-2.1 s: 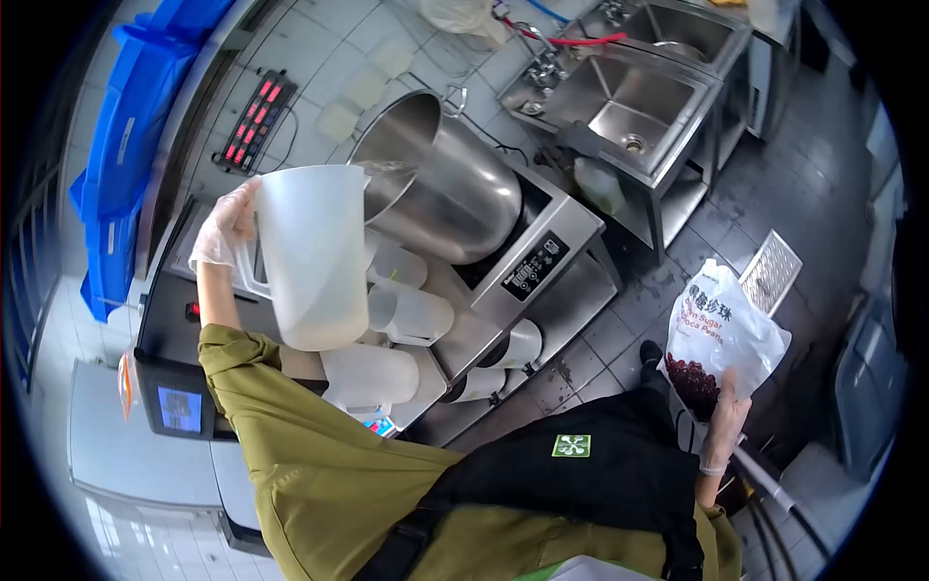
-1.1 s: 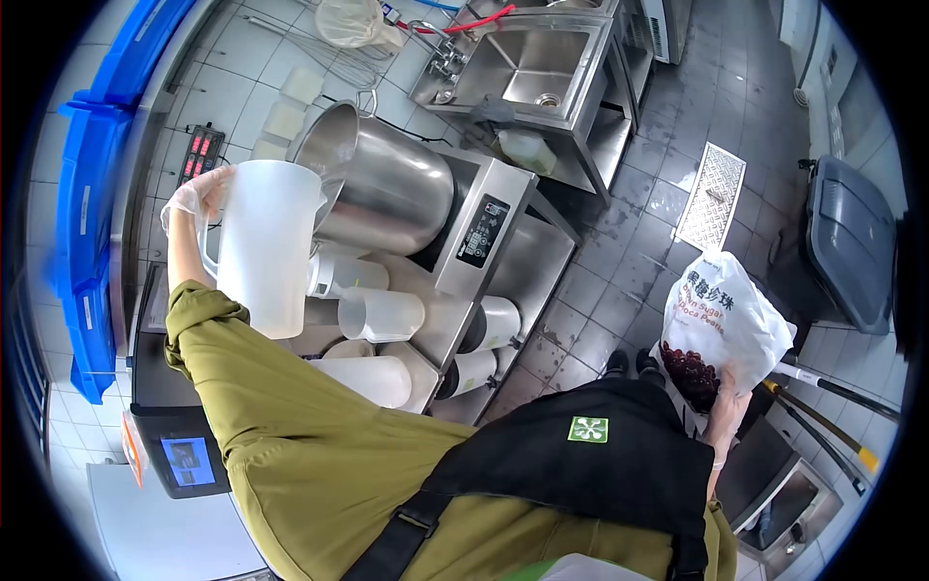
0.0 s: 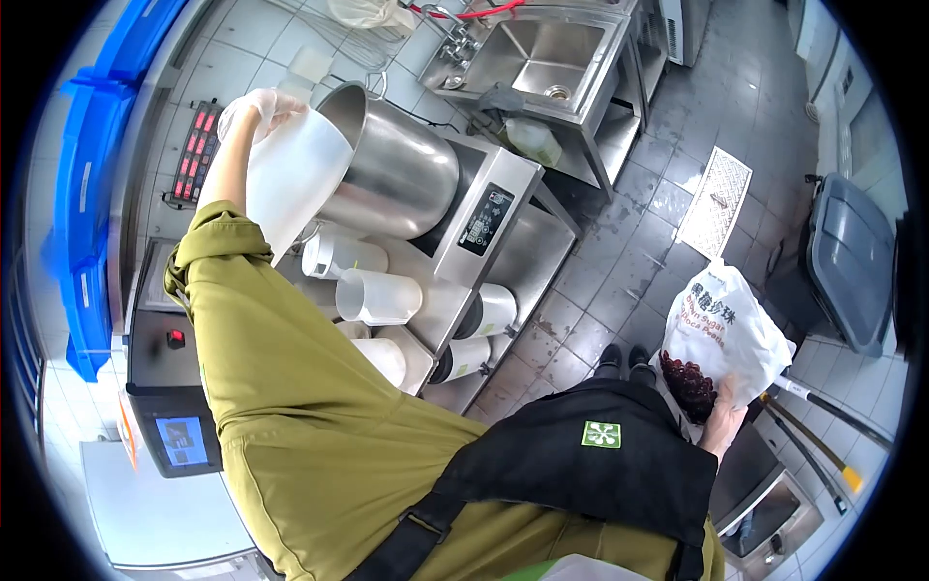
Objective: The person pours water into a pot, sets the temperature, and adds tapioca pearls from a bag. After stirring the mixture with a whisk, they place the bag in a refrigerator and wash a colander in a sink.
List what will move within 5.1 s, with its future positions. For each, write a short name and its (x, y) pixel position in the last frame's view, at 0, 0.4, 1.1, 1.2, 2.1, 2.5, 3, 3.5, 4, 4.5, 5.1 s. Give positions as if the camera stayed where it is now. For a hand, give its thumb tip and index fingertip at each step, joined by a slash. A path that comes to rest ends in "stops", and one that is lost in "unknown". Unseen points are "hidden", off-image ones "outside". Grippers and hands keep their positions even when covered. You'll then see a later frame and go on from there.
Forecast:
large translucent plastic pitcher: (295, 177) (258, 243) outside outside (432, 495) (381, 529) (381, 529) hidden hidden hidden hidden
white bag of tapioca pearls: (718, 344) (707, 331) (721, 400) (696, 465) (749, 405) (824, 253) (857, 99) (736, 9) (688, 1) outside hidden
left hand: (306, 99)/(296, 109) (199, 191)/(198, 178) outside outside (404, 519)/(408, 512) (693, 326)/(656, 303) (685, 155)/(645, 126) (687, 184)/(639, 166) (695, 179)/(639, 177) (690, 30)/(666, 45) unknown
right hand: (727, 377)/(727, 371) (728, 367)/(726, 352) (759, 429)/(763, 387) (717, 499)/(732, 443) (764, 451)/(755, 436) (861, 280)/(848, 252) unknown

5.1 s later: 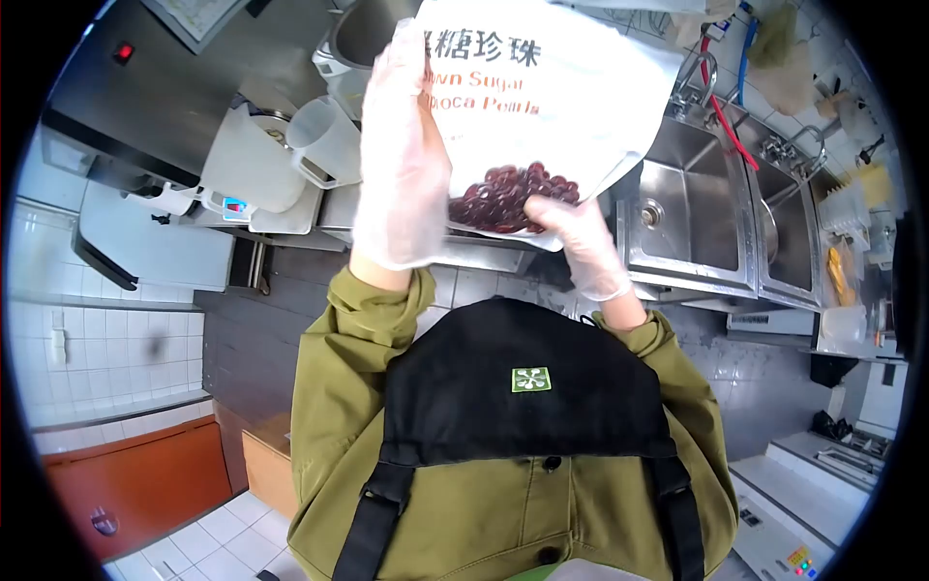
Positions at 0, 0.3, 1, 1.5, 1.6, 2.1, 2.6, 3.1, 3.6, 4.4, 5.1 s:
white bag of tapioca pearls: (534, 113) (497, 75) (392, 61) (319, 24) (324, 26) (334, 20) (338, 25) (334, 20) (327, 16) stops
left hand: (452, 74)/(438, 36) (498, 186)/(492, 114) (376, 152)/(375, 126) (271, 63)/(280, 61) (276, 49)/(282, 53) (309, 3)/(302, 18) (317, 6)/(305, 21) outside/(302, 12) outside/(300, 9) outside/(299, 1) outside/(296, 10)
right hand: (532, 203)/(538, 158) (552, 135)/(539, 129) (425, 135)/(418, 112) (314, 69)/(305, 65) (313, 63)/(302, 62) (338, 38)/(318, 43) (344, 43)/(324, 47) (342, 38)/(319, 43) (340, 33)/(317, 39) (338, 29)/(316, 27) (329, 32)/(315, 30)

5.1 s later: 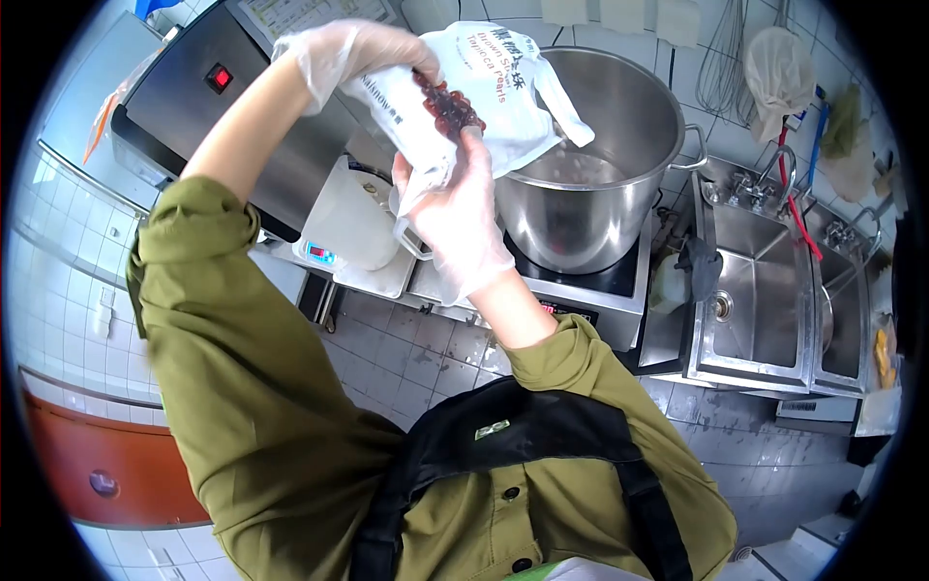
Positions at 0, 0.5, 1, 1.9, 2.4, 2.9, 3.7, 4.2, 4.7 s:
white bag of tapioca pearls: (462, 102) (458, 117) (456, 112) (481, 88) (487, 77) (491, 74) (461, 79) (471, 72) (422, 113)
left hand: (447, 79)/(431, 90) (407, 143)/(402, 136) (388, 122)/(424, 104) (481, 47)/(452, 65) (489, 38)/(455, 48) (493, 31)/(461, 39) (440, 57)/(418, 66) (436, 56)/(414, 55) (389, 171)/(390, 158)
right hand: (471, 128)/(451, 118) (461, 163)/(452, 157) (472, 140)/(447, 131) (476, 112)/(451, 93) (479, 102)/(454, 78) (487, 96)/(460, 74) (459, 105)/(442, 98) (474, 100)/(444, 96) (462, 146)/(454, 166)

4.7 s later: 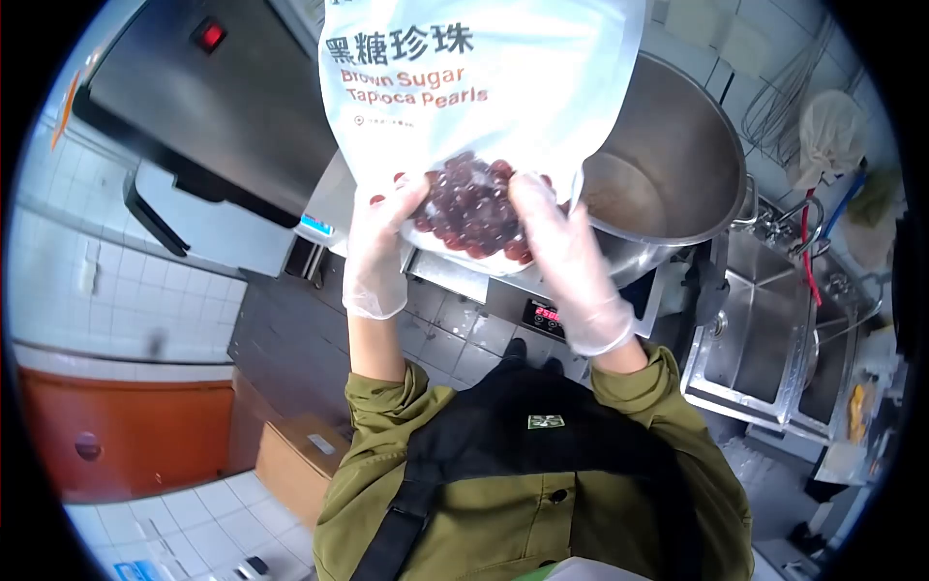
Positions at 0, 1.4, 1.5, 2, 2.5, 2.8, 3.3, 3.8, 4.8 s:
white bag of tapioca pearls: (472, 116) (386, 203) (393, 192) (358, 213) (554, 99) (548, 98) (535, 91) stops
left hand: (420, 185)/(421, 163) (346, 265)/(353, 223) (352, 262)/(353, 216) (355, 244)/(321, 226) (508, 82)/(493, 80) (503, 95)/(495, 91) (483, 89)/(473, 84) (497, 59)/(476, 58) (509, 47)/(485, 36)
right hand: (521, 177)/(502, 191) (460, 302)/(467, 283) (462, 295)/(465, 285) (470, 262)/(457, 215) (520, 168)/(498, 170) (530, 157)/(498, 146) (523, 154)/(478, 138) (524, 139)/(472, 125) (523, 140)/(476, 117)

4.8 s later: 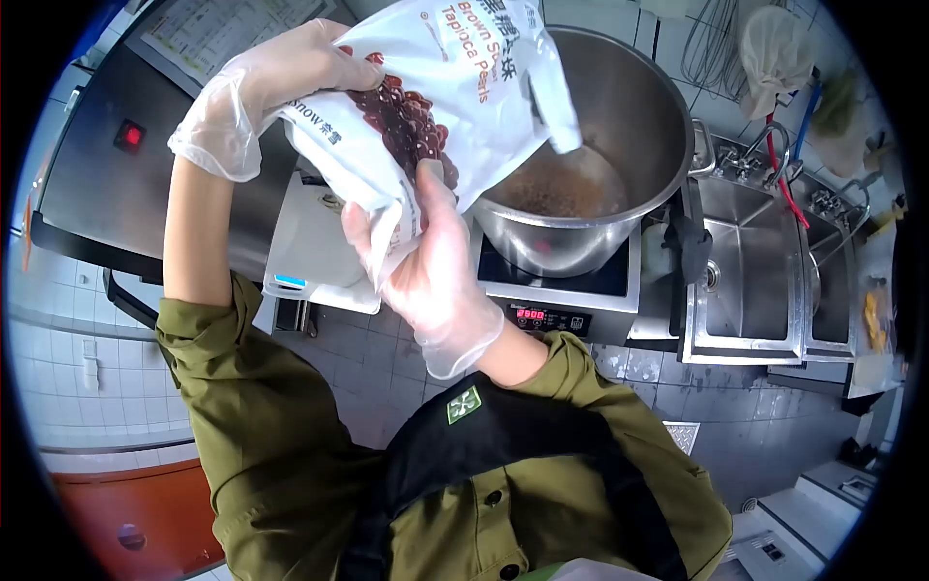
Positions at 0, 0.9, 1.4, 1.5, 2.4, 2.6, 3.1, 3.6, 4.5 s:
white bag of tapioca pearls: (433, 110) (414, 127) (424, 121) (424, 118) (426, 119) (427, 117) (419, 116) (424, 118) (394, 158)
left hand: (384, 75)/(365, 69) (372, 90)/(363, 81) (378, 87)/(361, 75) (376, 82)/(360, 69) (387, 79)/(367, 58) (388, 76)/(373, 64) (388, 76)/(382, 76) (394, 78)/(391, 80) (336, 210)/(339, 200)
right hand: (431, 162)/(378, 154) (452, 172)/(403, 155) (459, 180)/(408, 166) (464, 176)/(412, 159) (466, 177)/(414, 157) (459, 173)/(412, 154) (456, 168)/(409, 151) (470, 186)/(399, 161) (423, 239)/(417, 217)

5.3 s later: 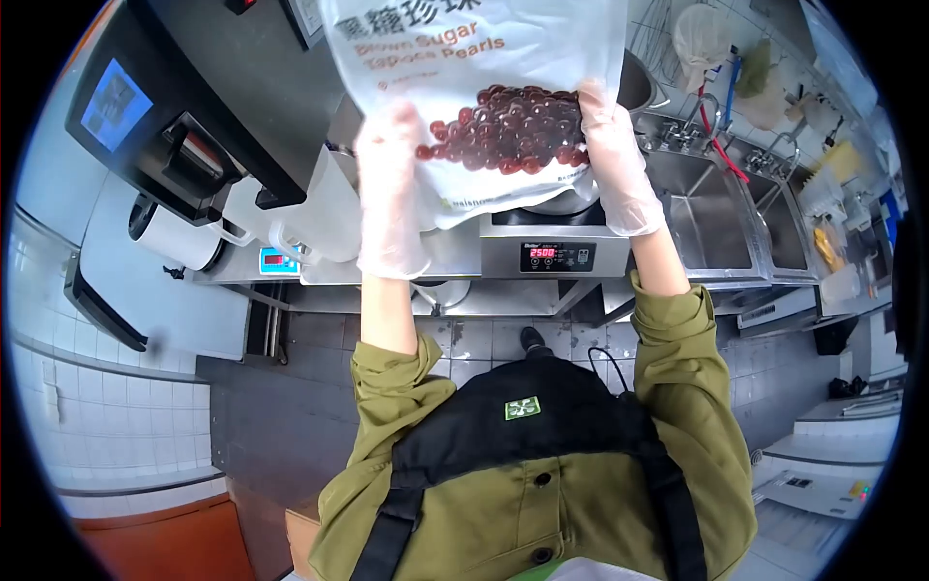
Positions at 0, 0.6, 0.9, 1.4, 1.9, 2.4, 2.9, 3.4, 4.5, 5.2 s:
white bag of tapioca pearls: (486, 90) (544, 125) (568, 212) (500, 268) (529, 287) (565, 280) (597, 278) (658, 237) (614, 249) (547, 284)
long metal whisk: (656, 36) (656, 36) (656, 36) (656, 36) (656, 36) (656, 36) (656, 36) (651, 9) (769, 77) (561, 56)
left hand: (408, 97)/(415, 90) (497, 164)/(500, 139) (532, 282)/(533, 256) (483, 309)/(483, 299) (508, 329)/(508, 325) (530, 296)/(531, 293) (571, 285)/(562, 265) (661, 243)/(635, 238) (597, 263)/(595, 263) (519, 295)/(511, 284)
right hand: (577, 92)/(559, 104) (603, 163)/(594, 154) (611, 249)/(601, 243) (565, 262)/(546, 276) (556, 283)/(553, 281) (593, 291)/(589, 271) (692, 260)/(663, 244) outside unknown

